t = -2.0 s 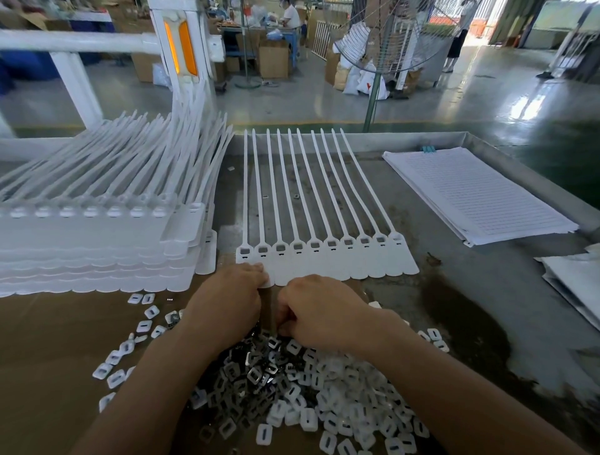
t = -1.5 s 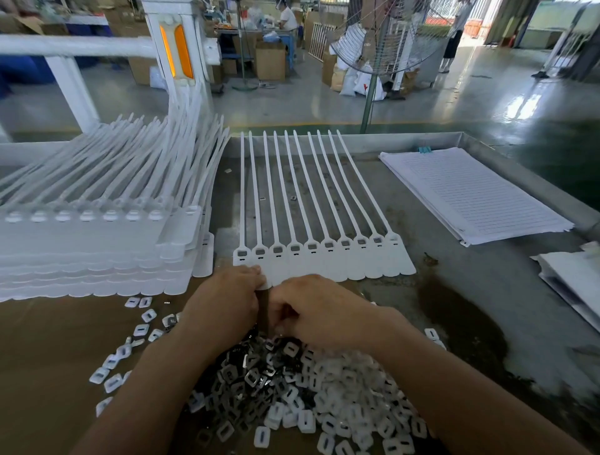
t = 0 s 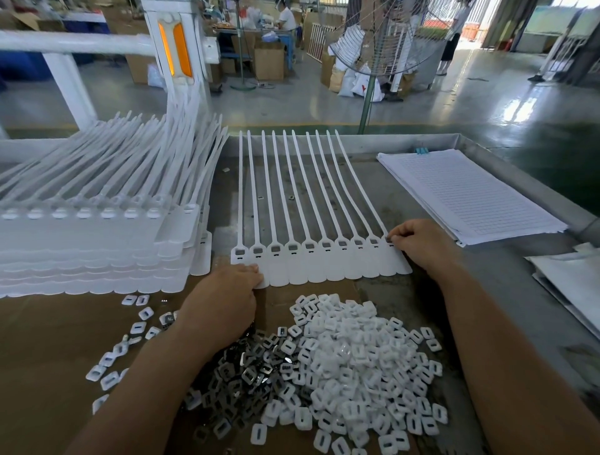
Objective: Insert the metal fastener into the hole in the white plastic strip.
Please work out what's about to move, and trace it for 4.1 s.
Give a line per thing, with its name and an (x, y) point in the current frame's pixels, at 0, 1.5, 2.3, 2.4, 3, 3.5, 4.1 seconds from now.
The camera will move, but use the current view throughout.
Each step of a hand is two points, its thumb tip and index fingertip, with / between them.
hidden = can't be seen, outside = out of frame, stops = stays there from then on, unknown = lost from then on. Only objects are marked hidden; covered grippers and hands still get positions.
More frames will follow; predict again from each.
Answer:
white slotted plastic cap: hidden (322, 298) (318, 275) (312, 268) (240, 246) (238, 250) (238, 252)
left hand: (252, 274)/(271, 254) (248, 276)/(270, 258) (251, 277)/(272, 269) (254, 279)/(271, 270) (262, 279)/(267, 272) (264, 280)/(266, 274) (264, 283)/(268, 272)
right hand: (393, 236)/(385, 239) (313, 304)/(312, 297) (309, 275)/(313, 266) (305, 275)/(305, 264) (242, 239)/(238, 244) (244, 243)/(250, 254) (240, 243)/(242, 248)

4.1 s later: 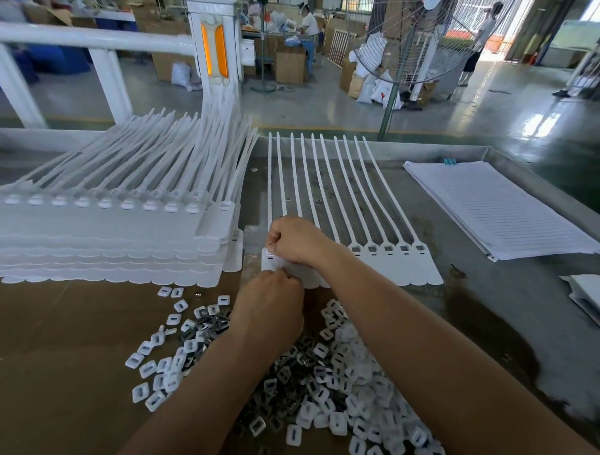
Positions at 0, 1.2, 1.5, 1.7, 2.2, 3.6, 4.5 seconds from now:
left hand: (298, 282)/(300, 271) (300, 282)/(300, 271) (297, 282)/(299, 270) (294, 283)/(299, 271) (280, 289)/(305, 270) (284, 289)/(301, 274) (287, 289)/(303, 274)
right hand: (271, 241)/(272, 246) (273, 240)/(271, 242) (276, 240)/(278, 241) (271, 243)/(272, 244) (316, 288)/(309, 283) (295, 239)/(288, 246) (288, 242)/(288, 241)

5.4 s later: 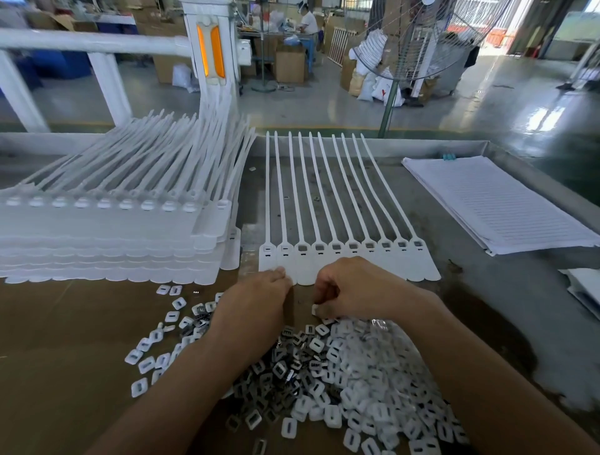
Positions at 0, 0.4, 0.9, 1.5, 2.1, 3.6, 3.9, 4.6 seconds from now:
white slotted plastic cap: (317, 310) (324, 275) (324, 259) (294, 278) (302, 241) (271, 250) (260, 254) (287, 253)
right hand: (309, 309)/(310, 302) (318, 264)/(322, 272) (320, 258)/(317, 258) (292, 276)/(285, 270) (309, 241)/(299, 238) (276, 254)/(262, 245) (265, 257)/(252, 249) (326, 300)/(320, 293)

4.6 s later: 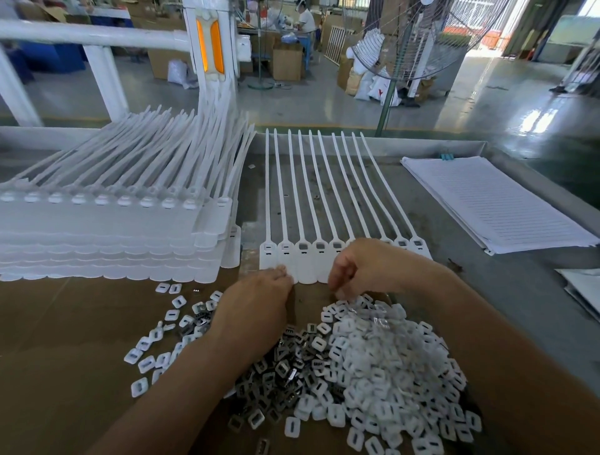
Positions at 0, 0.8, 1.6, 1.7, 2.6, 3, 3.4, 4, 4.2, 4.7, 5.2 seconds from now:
white slotted plastic cap: (290, 250) (318, 249) (303, 242) (303, 242) (304, 244) (306, 240) (308, 239) (304, 247) stops
left hand: (278, 285)/(302, 257) (279, 289)/(302, 268) (281, 287)/(299, 271) (282, 287)/(300, 271) (282, 287)/(302, 267) (282, 288)/(301, 268) (279, 290)/(300, 269) (282, 289)/(301, 266) (282, 290)/(300, 271) (283, 289)/(302, 268) (280, 287)/(301, 266)
right hand: (330, 299)/(324, 292) (313, 250)/(312, 246) (303, 238)/(297, 234) (299, 239)/(295, 237) (304, 240)/(297, 240) (314, 234)/(317, 247) (313, 233)/(309, 240) (310, 248)/(306, 251) (310, 246)/(307, 249) (309, 237)/(302, 241) (309, 235)/(303, 242)

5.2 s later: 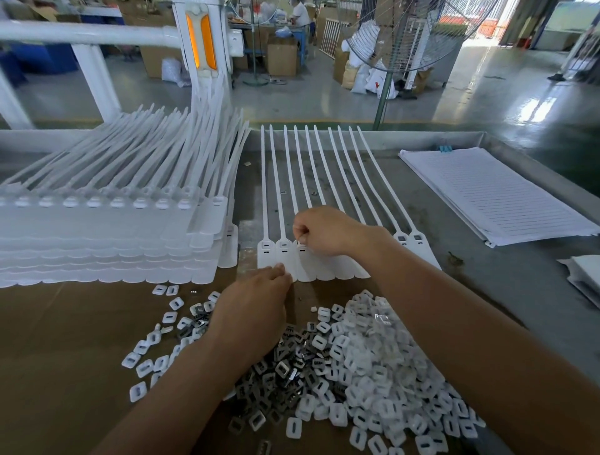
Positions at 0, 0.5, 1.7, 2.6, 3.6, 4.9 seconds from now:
white slotted plastic cap: hidden hidden (324, 312) (320, 240) stops
left hand: (277, 286)/(298, 263) (277, 287)/(299, 264) (275, 285)/(299, 252) (277, 287)/(301, 259) (278, 285)/(300, 258) (277, 283)/(302, 252)
right hand: (306, 232)/(300, 240) (301, 239)/(303, 232) (314, 312)/(317, 306) (319, 234)/(310, 237) (314, 239)/(314, 236) (342, 269)/(348, 277)

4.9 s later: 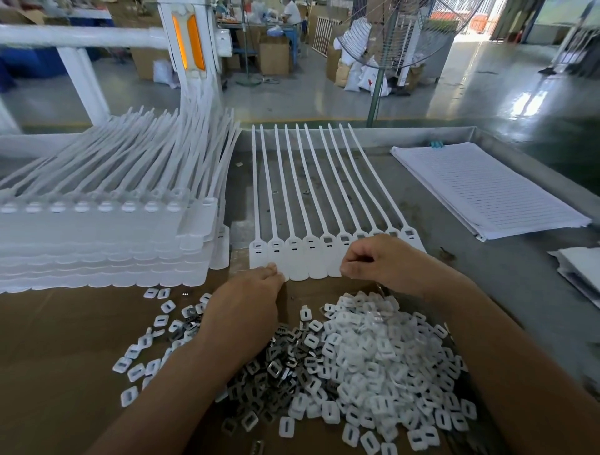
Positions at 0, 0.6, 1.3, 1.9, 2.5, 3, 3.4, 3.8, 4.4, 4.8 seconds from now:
white slotted plastic cap: (344, 269) (331, 235) (326, 237) stops
white slotted plastic cap: hidden hidden hidden hidden (343, 300) (344, 285) (361, 251) (352, 231) (342, 236) (342, 237)
right hand: (334, 267)/(340, 274) (332, 230)/(324, 229) (321, 238)/(315, 231) (333, 238)/(323, 227) (340, 300)/(330, 286) (337, 282)/(341, 284) (355, 249)/(359, 246) (350, 230)/(347, 225) (342, 231)/(339, 234) (342, 231)/(338, 236)

